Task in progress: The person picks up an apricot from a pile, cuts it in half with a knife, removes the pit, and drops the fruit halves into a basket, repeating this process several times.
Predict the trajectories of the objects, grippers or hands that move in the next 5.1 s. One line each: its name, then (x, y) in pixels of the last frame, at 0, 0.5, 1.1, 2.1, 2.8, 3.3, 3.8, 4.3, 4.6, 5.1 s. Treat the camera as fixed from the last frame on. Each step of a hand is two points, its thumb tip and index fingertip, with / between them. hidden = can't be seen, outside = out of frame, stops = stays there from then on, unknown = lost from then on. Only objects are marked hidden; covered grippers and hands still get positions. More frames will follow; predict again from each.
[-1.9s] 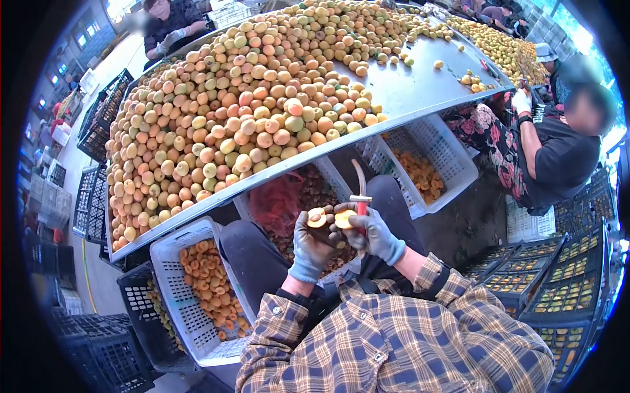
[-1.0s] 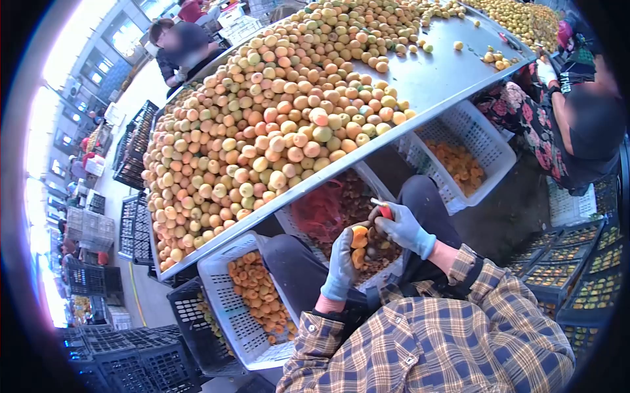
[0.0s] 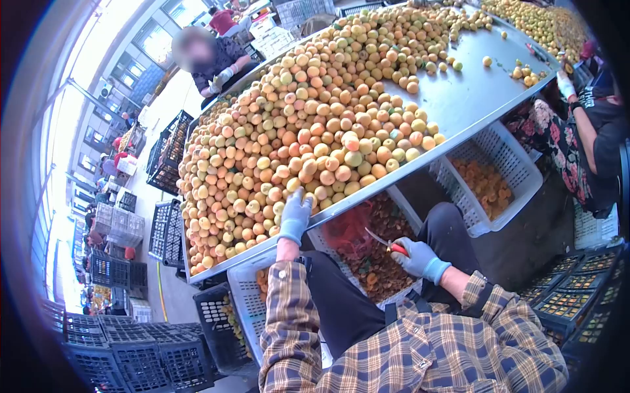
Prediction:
yellow-orange apricot: (306, 200) (344, 233) (377, 250) (377, 244) (375, 247) (379, 244) (382, 243) (386, 246) (389, 248) (382, 247)
left hand: (307, 198)/(300, 191) (328, 231)/(341, 221) (371, 249)/(380, 237) (366, 245)/(377, 239) (365, 250)/(378, 241) (366, 244)/(385, 241) (374, 244)/(387, 241) (380, 249)/(391, 241) (380, 246)/(396, 242) (372, 246)/(384, 241)
right hand: (393, 256)/(397, 244) (393, 257)/(387, 261) (387, 260)/(390, 261) (390, 258)/(395, 258) (389, 263)/(396, 266) (388, 260)/(393, 260) stops

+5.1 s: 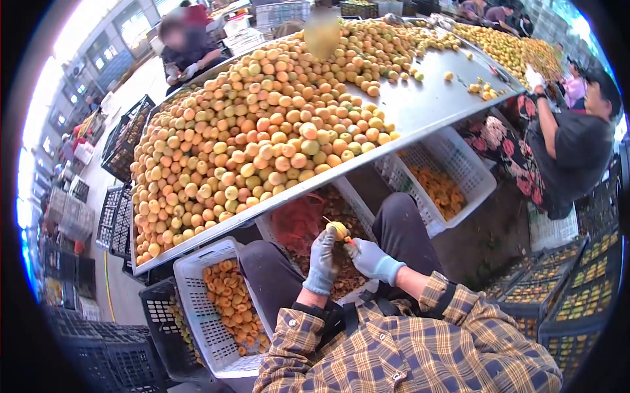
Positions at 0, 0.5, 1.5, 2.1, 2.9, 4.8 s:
red-handled curved knife: (344, 236) (345, 236) (330, 239) (339, 214) (347, 231) (337, 260)
yellow-orange apricot: (337, 231) (335, 232) (332, 244) (323, 246) (335, 265) (326, 250)
left hand: (327, 229)/(339, 226) (320, 226)/(335, 227) (324, 239)/(338, 241) (300, 248)/(322, 246) (325, 245)/(339, 239) (334, 252)/(334, 243)
right hand: (346, 246)/(349, 249) (344, 248)/(349, 252) (327, 248)/(326, 237) (336, 228)/(331, 236) (329, 247)/(325, 250) (340, 265)/(340, 255)

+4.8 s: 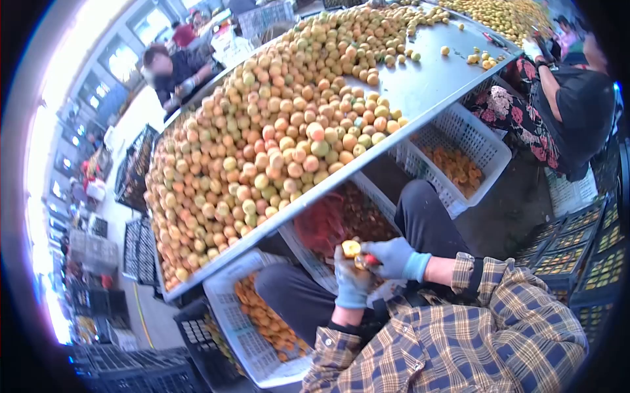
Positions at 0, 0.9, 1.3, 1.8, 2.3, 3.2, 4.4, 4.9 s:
red-handled curved knife: (364, 259) (368, 234) (378, 215) (371, 237) (372, 234) (367, 232) (368, 234) (372, 235)
yellow-green apricot: hidden (272, 155) (325, 208) (354, 228) (356, 229) (358, 227) stops
left hand: (359, 251)/(358, 242) (281, 161)/(274, 148) (312, 210)/(319, 199) (343, 233)/(353, 219) (354, 233)/(357, 219) (351, 229)/(362, 225) (350, 226)/(366, 224) (348, 227)/(369, 226)
right hand: (367, 264)/(366, 254) (376, 241)/(374, 236) (385, 222)/(376, 229) (372, 247)/(378, 252) (373, 245)/(381, 244) (368, 240)/(374, 240) (371, 242)/(376, 239) (374, 243)/(380, 239)

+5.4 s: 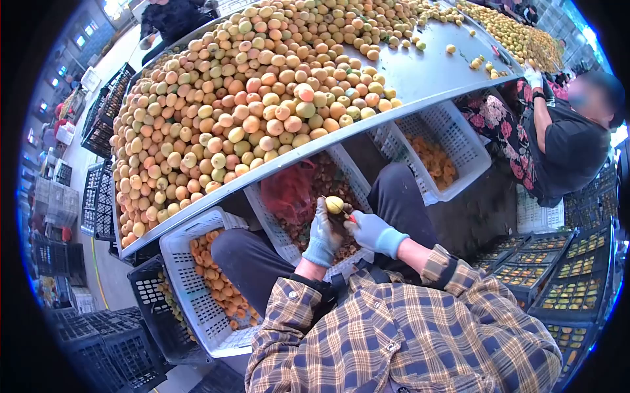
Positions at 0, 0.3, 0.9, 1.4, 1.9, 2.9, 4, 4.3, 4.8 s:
red-handled curved knife: (348, 216) (354, 197) (345, 209) (335, 195) (343, 198) (339, 202) (373, 202) (357, 223) (344, 230)
yellow-green apricot: (334, 205) (344, 208) (345, 211) (332, 206) (341, 208) (326, 213) (346, 233) (348, 243) (342, 233)
left hand: (316, 199)/(339, 202) (328, 196)/(355, 199) (337, 203)/(354, 209) (321, 201)/(339, 206) (328, 200)/(348, 205) (302, 200)/(328, 192) (364, 229)/(353, 211) (349, 224)/(358, 216) (343, 218)/(353, 213)
right hand: (348, 223)/(355, 220) (358, 221)/(359, 199) (349, 223)/(350, 201) (334, 208)/(339, 199) (341, 213)/(345, 199) (339, 211)/(325, 206) (347, 209)/(340, 212) (336, 233)/(334, 233) (327, 232)/(331, 233)

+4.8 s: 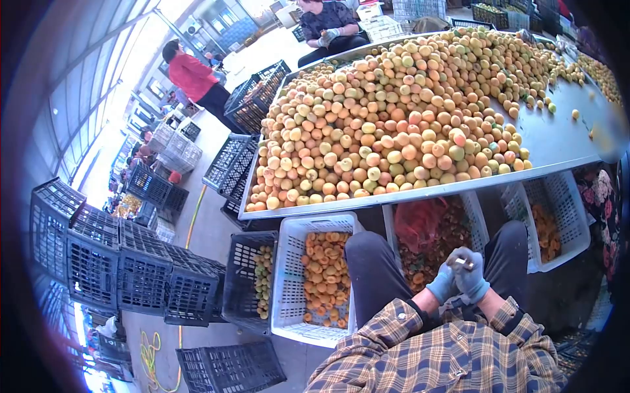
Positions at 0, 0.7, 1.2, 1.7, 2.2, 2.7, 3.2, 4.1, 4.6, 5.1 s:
red-handled curved knife: (464, 262) (490, 247) (474, 246) (465, 247) (461, 250) (464, 249) (468, 249) (477, 250) (472, 262) (471, 252)
yellow-green apricot: (458, 267) (456, 254) (371, 246) hidden hidden hidden hidden hidden hidden hidden
pink-orange apricot: hidden hidden hidden hidden (369, 153) (392, 175) (352, 240) (442, 246) (455, 246) (464, 238)
left hand: (461, 257)/(470, 255) (452, 236)/(465, 243) (363, 231)/(374, 227) (375, 170)/(367, 171) (379, 156)/(372, 152) (388, 169)/(390, 165) (342, 243)/(354, 236) (445, 255)/(444, 231) (454, 251)/(457, 234) (458, 238)/(467, 231)
right hand: (451, 260)/(452, 262) (481, 247)/(477, 245) (466, 260)/(465, 250) (463, 256)/(462, 259) (460, 259)/(461, 262) (463, 255)/(459, 258) (465, 258)/(463, 261) (480, 262)/(469, 264) (474, 273)/(472, 278) (470, 264)/(468, 269)

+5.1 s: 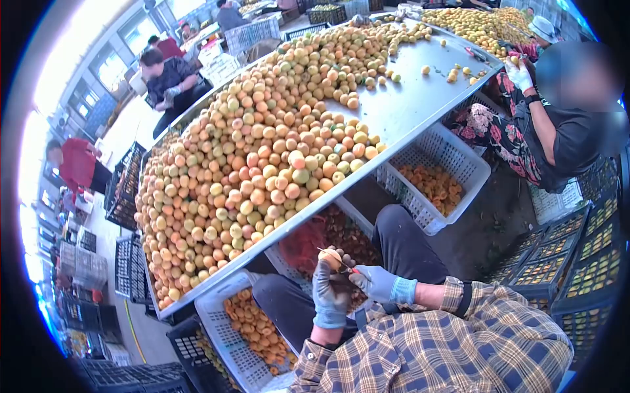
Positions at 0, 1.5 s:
red-handled curved knife: (346, 266) (356, 256)
pink-orange apricot: (330, 259) (344, 253)
left hand: (322, 264)/(332, 251) (338, 250)/(345, 244)
right hand: (350, 278)/(355, 280) (359, 268)/(354, 271)

